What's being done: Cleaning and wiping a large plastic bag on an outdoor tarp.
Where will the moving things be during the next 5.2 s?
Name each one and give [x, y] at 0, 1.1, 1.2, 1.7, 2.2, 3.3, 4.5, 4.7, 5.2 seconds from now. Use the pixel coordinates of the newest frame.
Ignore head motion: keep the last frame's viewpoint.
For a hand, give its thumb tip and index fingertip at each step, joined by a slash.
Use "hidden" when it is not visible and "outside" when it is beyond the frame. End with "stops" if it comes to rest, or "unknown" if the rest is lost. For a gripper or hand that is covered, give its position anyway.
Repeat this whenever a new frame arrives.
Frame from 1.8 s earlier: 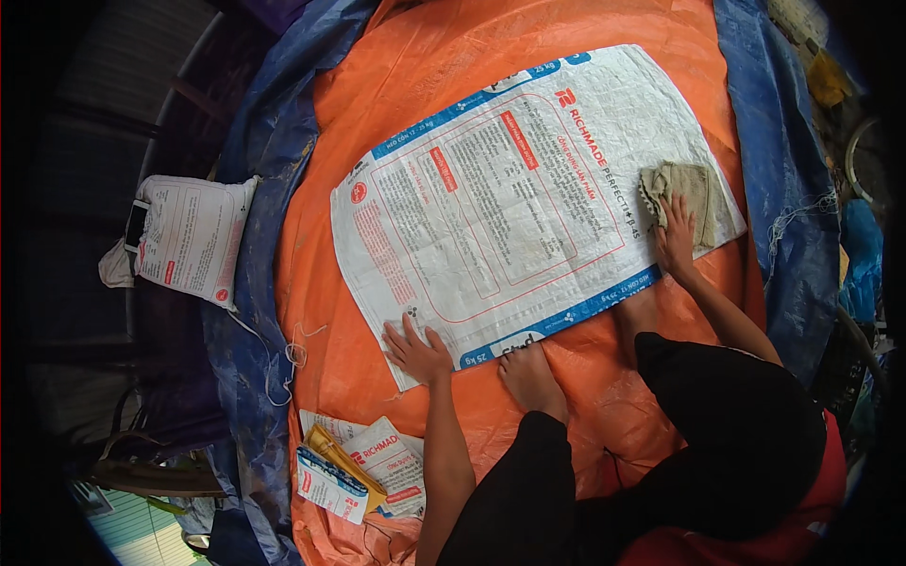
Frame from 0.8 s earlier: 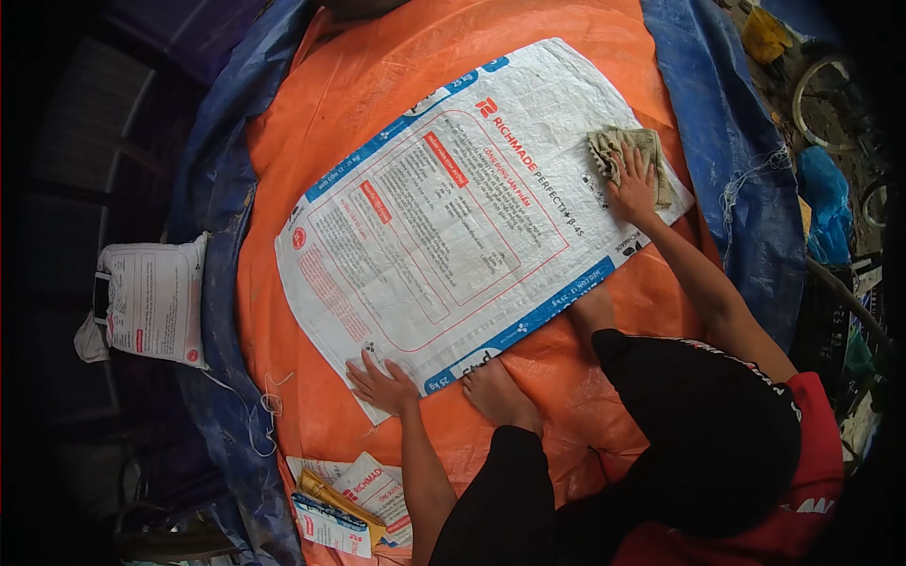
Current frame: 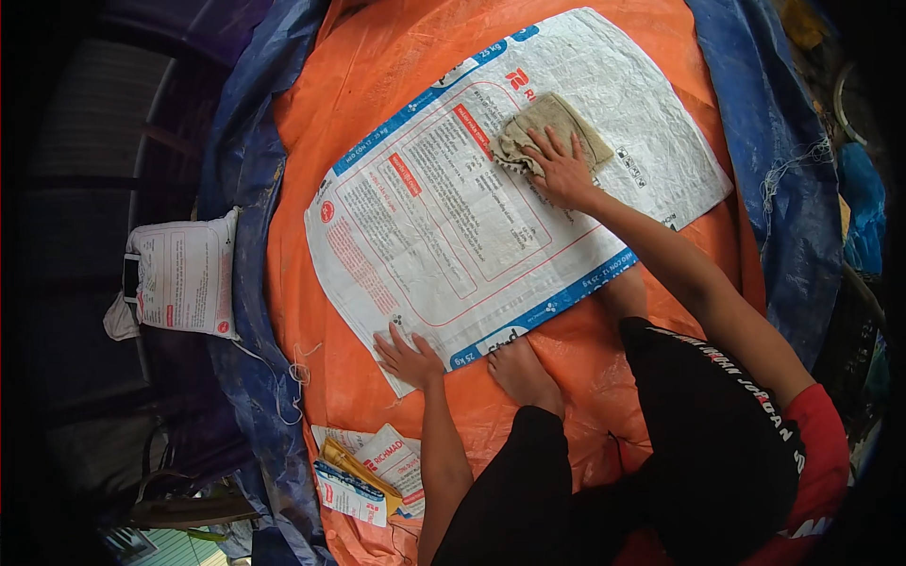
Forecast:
folded beige cloth: [552, 140] [554, 143] [591, 125] [664, 142] [667, 153] [517, 153] [608, 163] [526, 241] [566, 105]
right hand: [531, 178]/[523, 148] [533, 182]/[517, 149] [568, 150]/[560, 117] [642, 158]/[646, 127] [652, 176]/[651, 142] [500, 202]/[482, 170] [588, 203]/[579, 166] [526, 298]/[496, 272] [545, 135]/[538, 110]

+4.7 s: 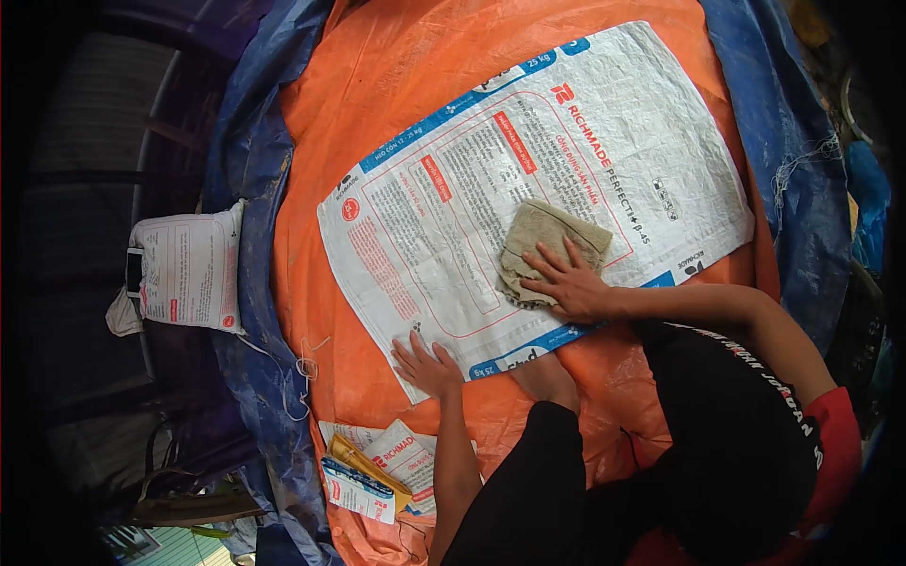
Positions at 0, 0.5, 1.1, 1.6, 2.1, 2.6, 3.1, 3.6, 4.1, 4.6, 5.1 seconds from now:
folded beige cloth: [553, 253] [598, 115] [649, 123] [649, 124] [650, 126] [649, 129] [564, 222] [578, 101] [652, 136] [481, 153] [618, 64]
right hand: [550, 309]/[522, 283] [575, 145]/[569, 118] [626, 143]/[627, 114] [627, 144]/[627, 115] [628, 146]/[628, 117] [632, 153]/[630, 120] [555, 278]/[532, 244] [555, 135]/[547, 109] [631, 163]/[631, 139] [466, 194]/[451, 174] [593, 77]/[600, 59]

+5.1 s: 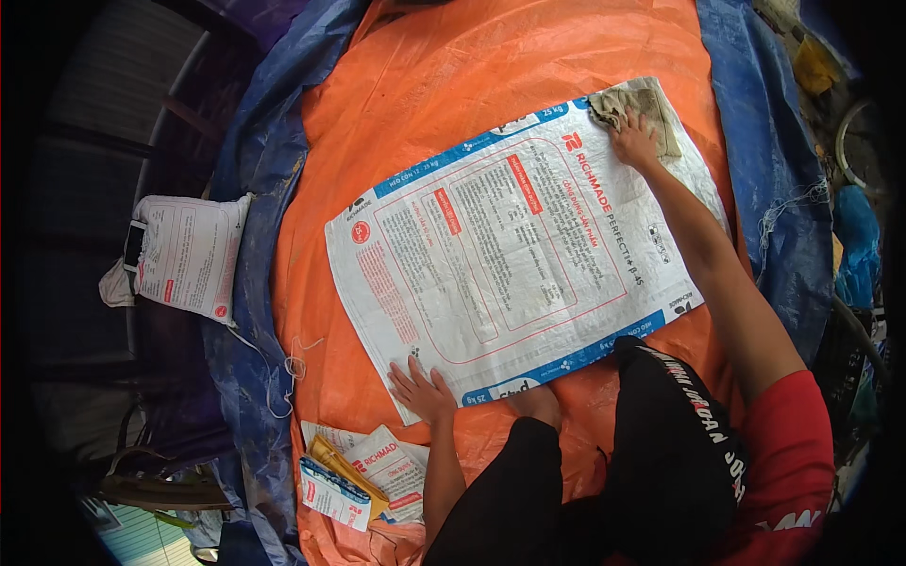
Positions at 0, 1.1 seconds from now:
folded beige cloth: [634, 120] [767, 465]
right hand: [609, 131]/[617, 113] [863, 390]/[882, 315]

